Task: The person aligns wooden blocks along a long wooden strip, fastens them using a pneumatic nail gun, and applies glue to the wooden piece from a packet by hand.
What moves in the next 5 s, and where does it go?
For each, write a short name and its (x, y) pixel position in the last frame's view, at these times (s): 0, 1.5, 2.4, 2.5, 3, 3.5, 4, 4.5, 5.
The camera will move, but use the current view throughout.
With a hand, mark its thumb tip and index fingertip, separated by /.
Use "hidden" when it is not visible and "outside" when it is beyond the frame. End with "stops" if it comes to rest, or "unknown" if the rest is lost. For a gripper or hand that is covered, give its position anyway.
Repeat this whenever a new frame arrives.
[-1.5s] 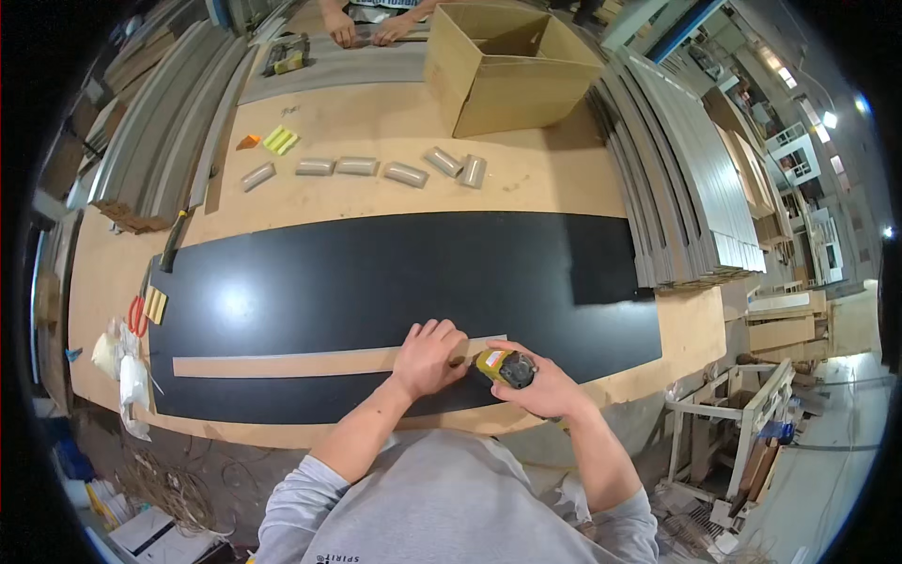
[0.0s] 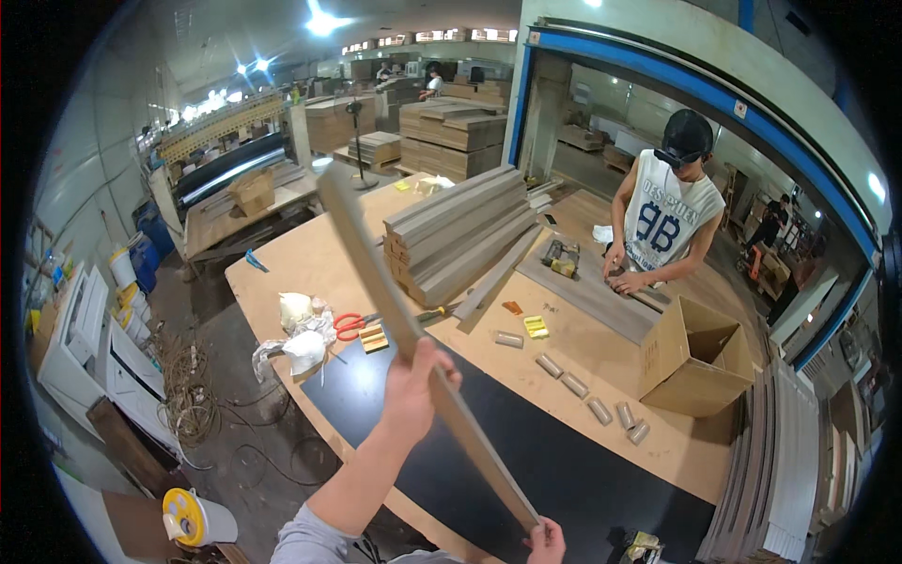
long wooden strip: (423, 360) (457, 461) (470, 470) (470, 470) (470, 470) (470, 470) (470, 470) (470, 470) (487, 485)
small rounded wooden block: (599, 410) (566, 425) (527, 487) (528, 484) (529, 471) (530, 468) (532, 469) (533, 486) (607, 563)
left hand: (433, 344)/(437, 350) (489, 471)/(488, 484) (511, 486)/(522, 480) (510, 481)/(522, 476) (512, 470)/(523, 465) (513, 464)/(526, 458) (516, 467)/(533, 463) (512, 478)/(531, 476) (538, 545)/(555, 526)
right hand: (536, 527)/(539, 515) (560, 452)/(574, 441) (508, 509)/(533, 481) (509, 509)/(532, 480) (498, 511)/(522, 485) (507, 515)/(534, 492) (517, 518)/(540, 492) (519, 518)/(562, 497) outside

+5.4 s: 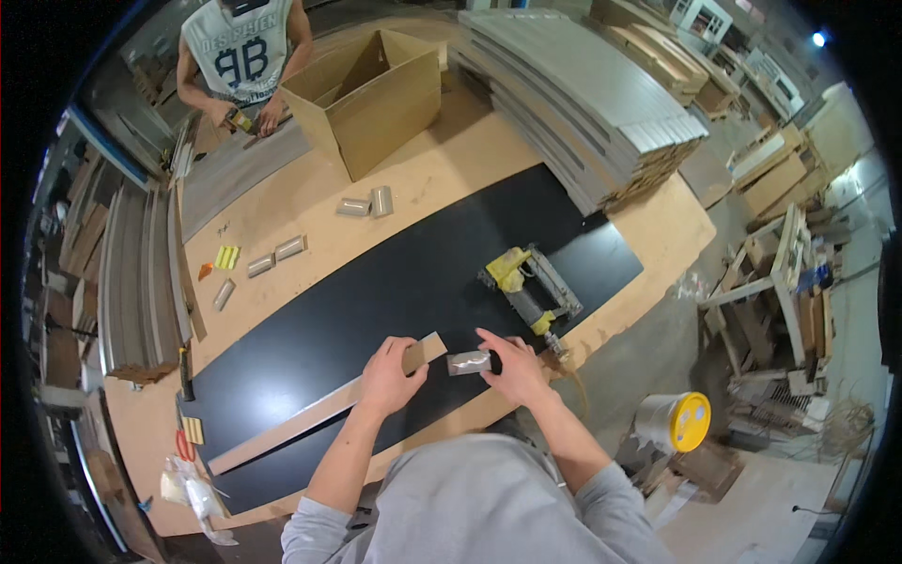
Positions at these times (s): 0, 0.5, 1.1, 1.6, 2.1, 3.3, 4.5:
long wooden strip: (335, 402) (350, 412) (356, 409) (355, 411) (361, 403) (336, 415) (339, 414)
left hand: (424, 368)/(413, 345) (439, 386)/(433, 361) (437, 390)/(433, 363) (430, 392)/(425, 366) (443, 384)/(437, 359) (436, 387)/(423, 366) (438, 385)/(430, 360)
right hand: (487, 376)/(480, 332) (470, 376)/(452, 328) (466, 379)/(451, 328) (460, 381)/(457, 337) (631, 328)/(647, 333) (464, 374)/(444, 336) (460, 379)/(440, 334)

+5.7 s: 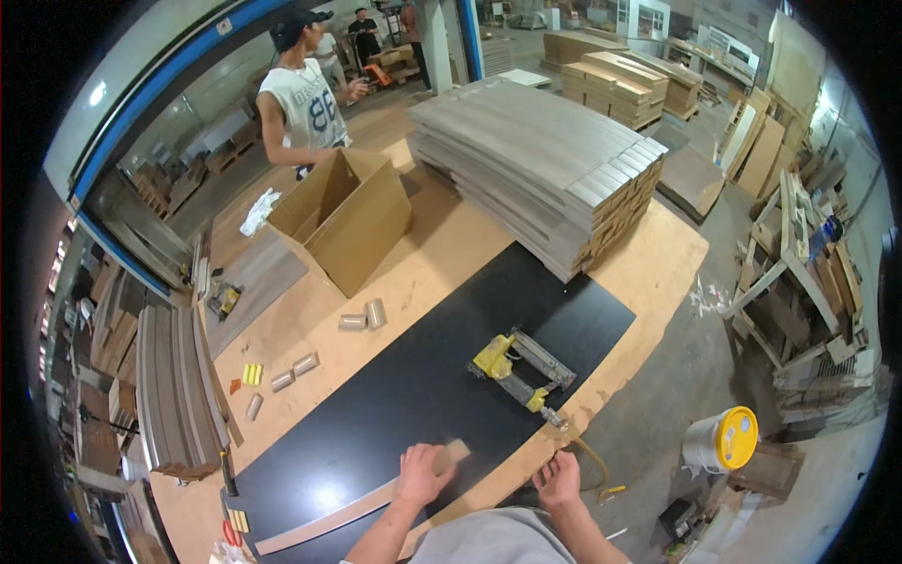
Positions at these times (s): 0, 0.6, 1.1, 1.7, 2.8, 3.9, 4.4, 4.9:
yellow pneumatic nail gun: (520, 371) (520, 371) (520, 371) (520, 371) (520, 371) (520, 371) (518, 358) (512, 418)
right hand: (561, 451)/(552, 450) (465, 454)/(469, 428) (460, 460)/(464, 428) (470, 464)/(475, 434) (468, 459)/(464, 431) (477, 457)/(445, 429) (510, 381)/(514, 341) (506, 425)/(493, 380)

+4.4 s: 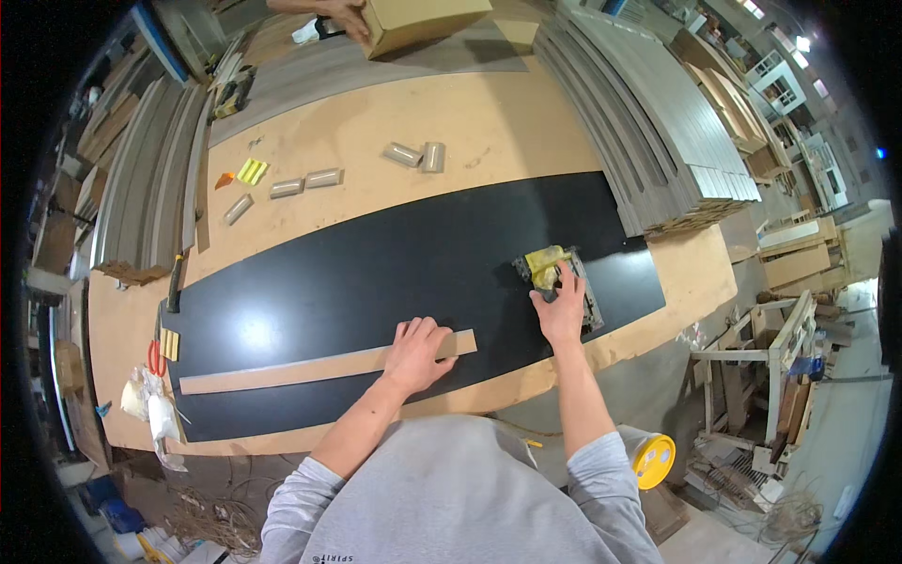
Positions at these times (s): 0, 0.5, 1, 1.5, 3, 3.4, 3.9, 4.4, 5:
yellow pneumatic nail gun: (555, 279) (543, 337) (511, 348) (516, 357) (482, 354) (487, 362) (495, 352) (559, 290) (560, 301)
long wooden strip: (330, 367) (323, 370) (324, 369) (322, 369) (313, 373) (313, 372) (311, 372) (313, 380) (312, 379)
left hand: (451, 360)/(447, 333) (454, 360)/(452, 334) (456, 361)/(454, 335) (456, 363)/(454, 336) (444, 366)/(436, 342) (444, 365)/(435, 343) (442, 365)/(434, 338) (384, 380)/(377, 363) (376, 406)/(369, 401)
right hand: (535, 296)/(559, 261) (535, 341)/(536, 288) (493, 360)/(486, 320) (494, 373)/(491, 327) (452, 372)/(455, 321) (457, 382)/(461, 327) (462, 370)/(475, 314) (516, 317)/(521, 289) (456, 365)/(444, 330)

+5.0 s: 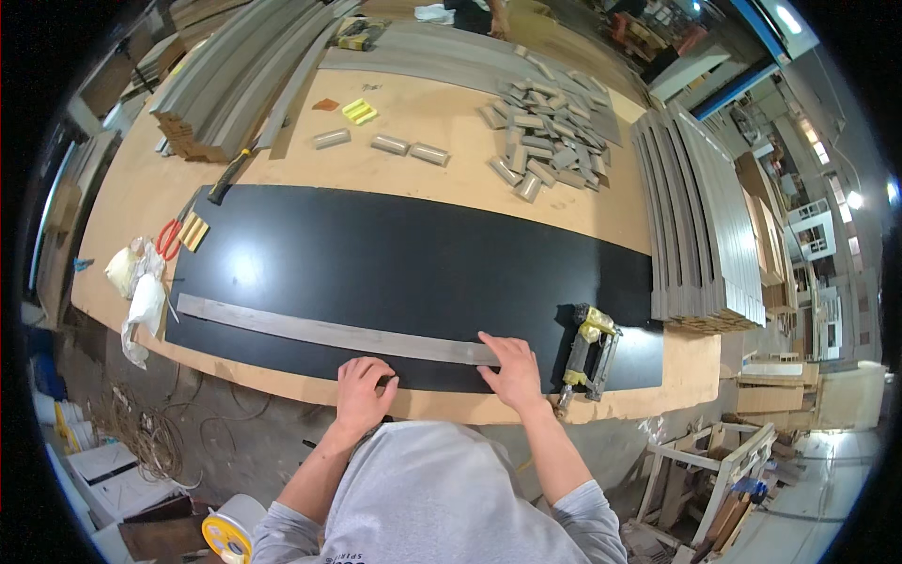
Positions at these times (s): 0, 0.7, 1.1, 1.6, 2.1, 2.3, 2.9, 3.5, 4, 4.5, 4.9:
long wooden strip: (335, 334) (335, 330) (426, 270) (548, 222) (670, 199) (675, 202) (673, 198) (684, 212) (674, 218) (674, 218) hidden
small rounded wooden block: (479, 354) (494, 407) (526, 436) hidden hidden hidden hidden hidden hidden hidden hidden
left hand: (393, 383)/(389, 377) (366, 342)/(375, 325) (459, 320)/(467, 300) (588, 293)/(578, 278) (471, 332)/(467, 307) (456, 342)/(455, 319) (461, 342)/(458, 321) (455, 339)/(454, 316) (446, 333)/(446, 311) (457, 332)/(457, 309) (460, 349)/(460, 334)
right hand: (481, 372)/(484, 337) (487, 421)/(499, 383) (508, 439)/(533, 413) (569, 393)/(600, 374) (673, 286)/(684, 275) (680, 272)/(689, 261) (680, 284)/(688, 275) (679, 309)/(693, 302) (677, 312)/(691, 313) (596, 331)/(608, 325) (481, 366)/(498, 343)

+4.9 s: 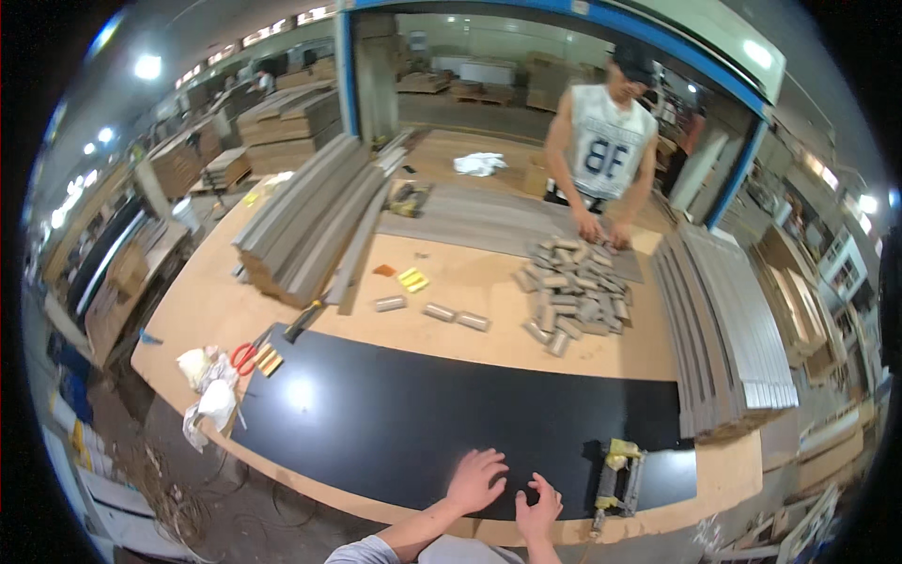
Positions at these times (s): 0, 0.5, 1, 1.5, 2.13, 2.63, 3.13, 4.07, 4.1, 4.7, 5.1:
long wooden strip: (358, 240) (358, 240) (355, 240) (383, 348) (392, 448) (400, 454) (400, 454) (400, 454) (400, 454) (406, 446) (381, 441)
small rounded wooden block: (472, 321) (472, 321) (472, 321) (472, 321) (472, 321) (472, 321) (476, 330) (541, 475) (540, 477) (588, 463) (539, 484)
left hand: (502, 481)/(503, 468) (374, 364)/(373, 360) (339, 304)/(342, 307) (391, 445)/(400, 443) (359, 425)/(381, 423) (402, 474)/(401, 468) (410, 479)/(406, 470) (518, 458)/(521, 467) (519, 459)/(522, 467) (518, 470)/(522, 443) (500, 467)/(503, 446)
right hand: (521, 495)/(537, 476) (499, 473)/(504, 463) (495, 474)/(498, 467) (403, 416)/(398, 415) (490, 497)/(493, 470) (492, 405)/(498, 382) (481, 346)/(489, 333) (545, 499)/(557, 475) (545, 501)/(557, 476) (584, 488)/(599, 467) (542, 498)/(549, 475)

